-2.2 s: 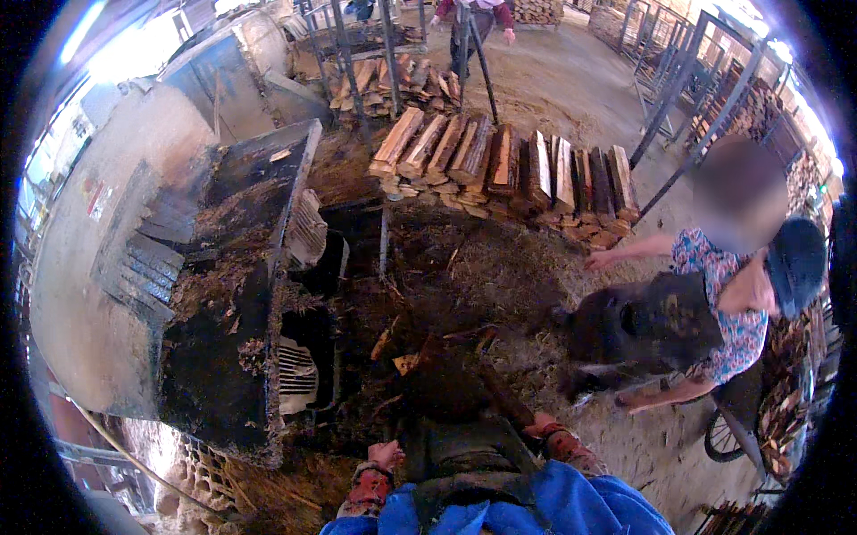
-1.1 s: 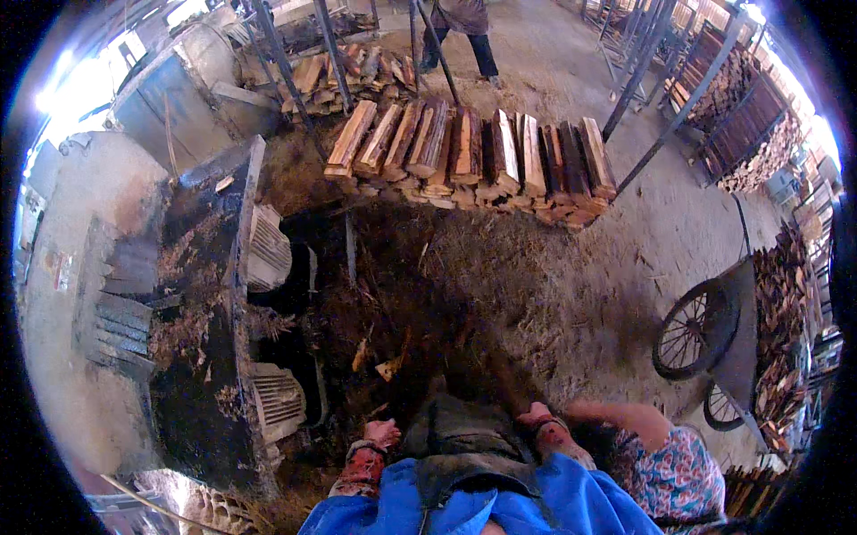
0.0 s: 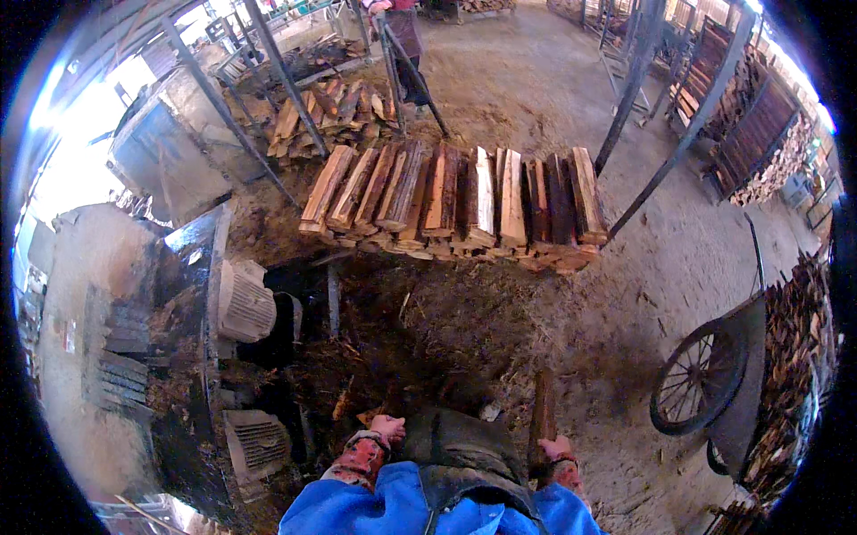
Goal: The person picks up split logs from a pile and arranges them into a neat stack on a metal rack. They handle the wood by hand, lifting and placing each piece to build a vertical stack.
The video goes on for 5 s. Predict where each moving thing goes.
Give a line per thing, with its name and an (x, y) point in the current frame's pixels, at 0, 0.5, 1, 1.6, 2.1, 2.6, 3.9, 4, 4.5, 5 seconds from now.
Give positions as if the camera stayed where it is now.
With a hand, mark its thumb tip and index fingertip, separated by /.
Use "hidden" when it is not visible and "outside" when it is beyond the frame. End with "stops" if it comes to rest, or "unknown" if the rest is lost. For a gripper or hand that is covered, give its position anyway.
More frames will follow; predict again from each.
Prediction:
dark bark-covered wood slab: (544, 417) (565, 395) (614, 360) (721, 330) hidden hidden hidden hidden hidden hidden
left hand: (405, 419)/(404, 426) (430, 390)/(427, 395) (480, 328)/(475, 332) (542, 324)/(535, 328) (564, 333)/(558, 338) (566, 341)/(563, 346) (509, 356)/(508, 367) (503, 357)/(503, 368) (509, 365)/(511, 374) (551, 382)/(557, 389)
right hand: (540, 443)/(548, 443) (555, 424)/(560, 427) (592, 391)/(597, 398) (697, 367)/(699, 373) unknown

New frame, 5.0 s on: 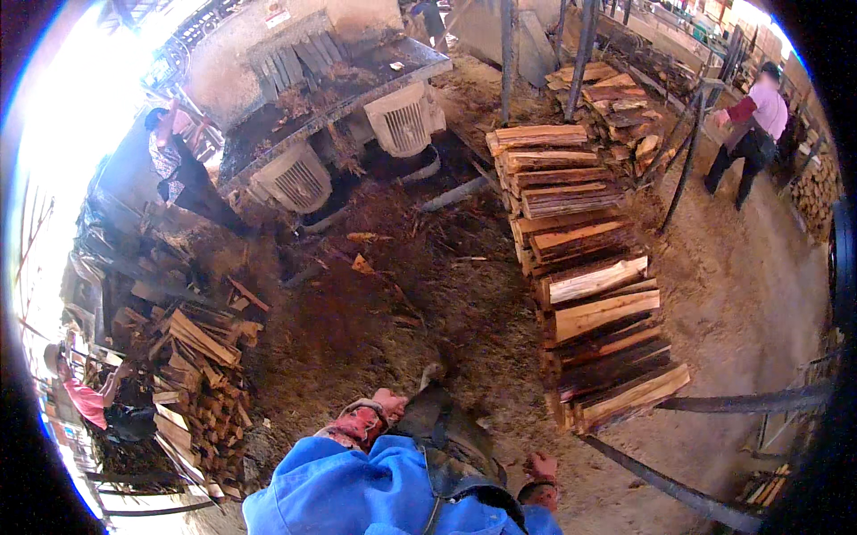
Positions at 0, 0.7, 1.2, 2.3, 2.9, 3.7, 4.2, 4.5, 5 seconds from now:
left hand: (406, 398)/(399, 403) (413, 398)/(408, 404) (394, 398)/(387, 402) (390, 395)/(393, 401) (381, 390)/(381, 397) (379, 389)/(377, 395) (378, 392)/(377, 398) (377, 394)/(375, 397) (383, 394)/(382, 398)
right hand: (533, 455)/(531, 456) (517, 450)/(516, 451) (505, 437)/(506, 439) (503, 430)/(505, 428) (490, 429)/(491, 433) (490, 430)/(492, 430) (482, 434)/(485, 435) stops

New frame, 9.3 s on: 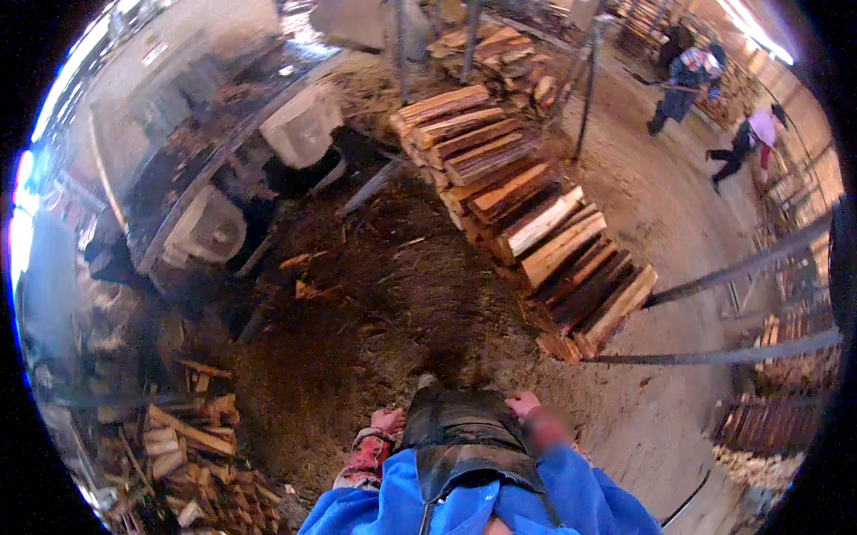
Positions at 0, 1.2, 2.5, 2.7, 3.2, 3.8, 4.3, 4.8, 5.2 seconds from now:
left hand: (401, 408)/(401, 414) (416, 407)/(415, 413) (445, 399)/(440, 404) (443, 395)/(438, 398) (439, 386)/(435, 392) (435, 385)/(430, 390) (439, 378)/(438, 386) (496, 386)/(491, 391) (575, 390)/(570, 391)
right hand: (506, 402)/(509, 402) (519, 416)/(520, 416) (530, 430)/(530, 430) (531, 427)/(530, 428) (528, 419)/(529, 419) (528, 413)/(527, 413) (532, 420)/(530, 421) (551, 440)/(546, 441) (579, 453)/(576, 458)

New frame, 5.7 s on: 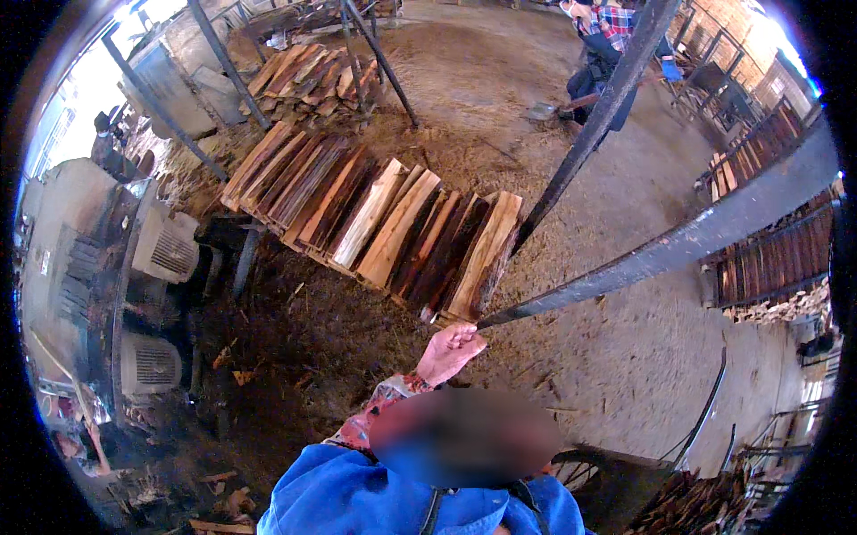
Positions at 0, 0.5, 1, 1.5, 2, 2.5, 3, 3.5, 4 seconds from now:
metal rack stacked with split logs: (362, 214) (362, 214) (362, 214) (494, 254) (521, 239) (529, 200) (523, 167) (501, 162) (495, 179)
left hand: (478, 344)/(476, 334) (494, 341)/(489, 304) (563, 319)/(539, 267) (551, 276)/(545, 272) (542, 277)/(532, 262) (543, 287)/(531, 265) (546, 289)/(519, 267) (514, 292)/(491, 291) (496, 299)/(481, 302)
right hand: (514, 424)/(520, 429) (502, 419)/(501, 423) (529, 423)/(528, 424) (549, 432)/(547, 435) (550, 438)/(550, 439) (566, 405)/(565, 411) (577, 351)/(576, 353) (594, 317)/(596, 321) (630, 297)/(630, 301)

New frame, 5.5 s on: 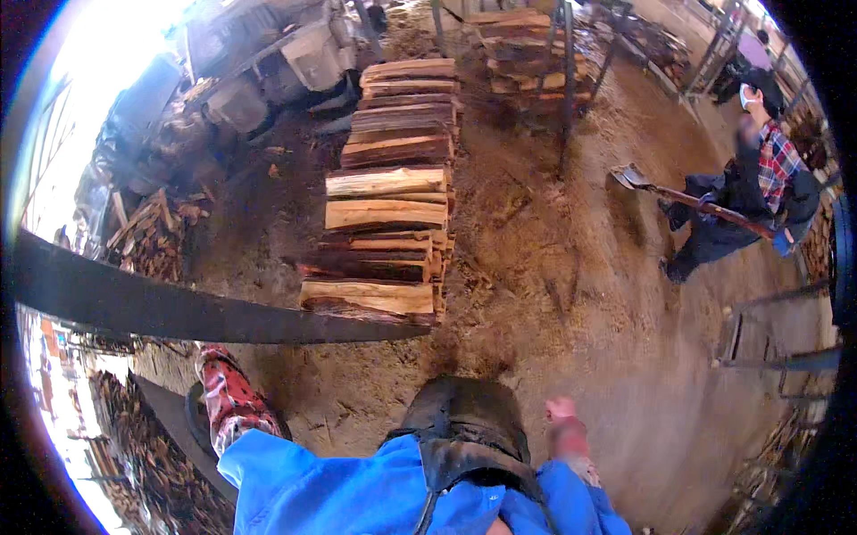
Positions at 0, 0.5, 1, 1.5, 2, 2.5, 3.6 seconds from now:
metal rack stacked with split logs: (391, 190) (371, 186) (345, 223) (305, 260) (257, 318) (277, 303) (256, 319)
left hand: (196, 304)/(197, 302) (193, 296)/(196, 302) (170, 283)/(170, 277) (175, 276)/(175, 276) stops
right hand: (545, 403)/(544, 406) (518, 386)/(517, 387) (496, 359)/(497, 354) (421, 310)/(418, 288) (284, 361)/(291, 269) (295, 306)/(300, 290) (283, 308)/(304, 309)

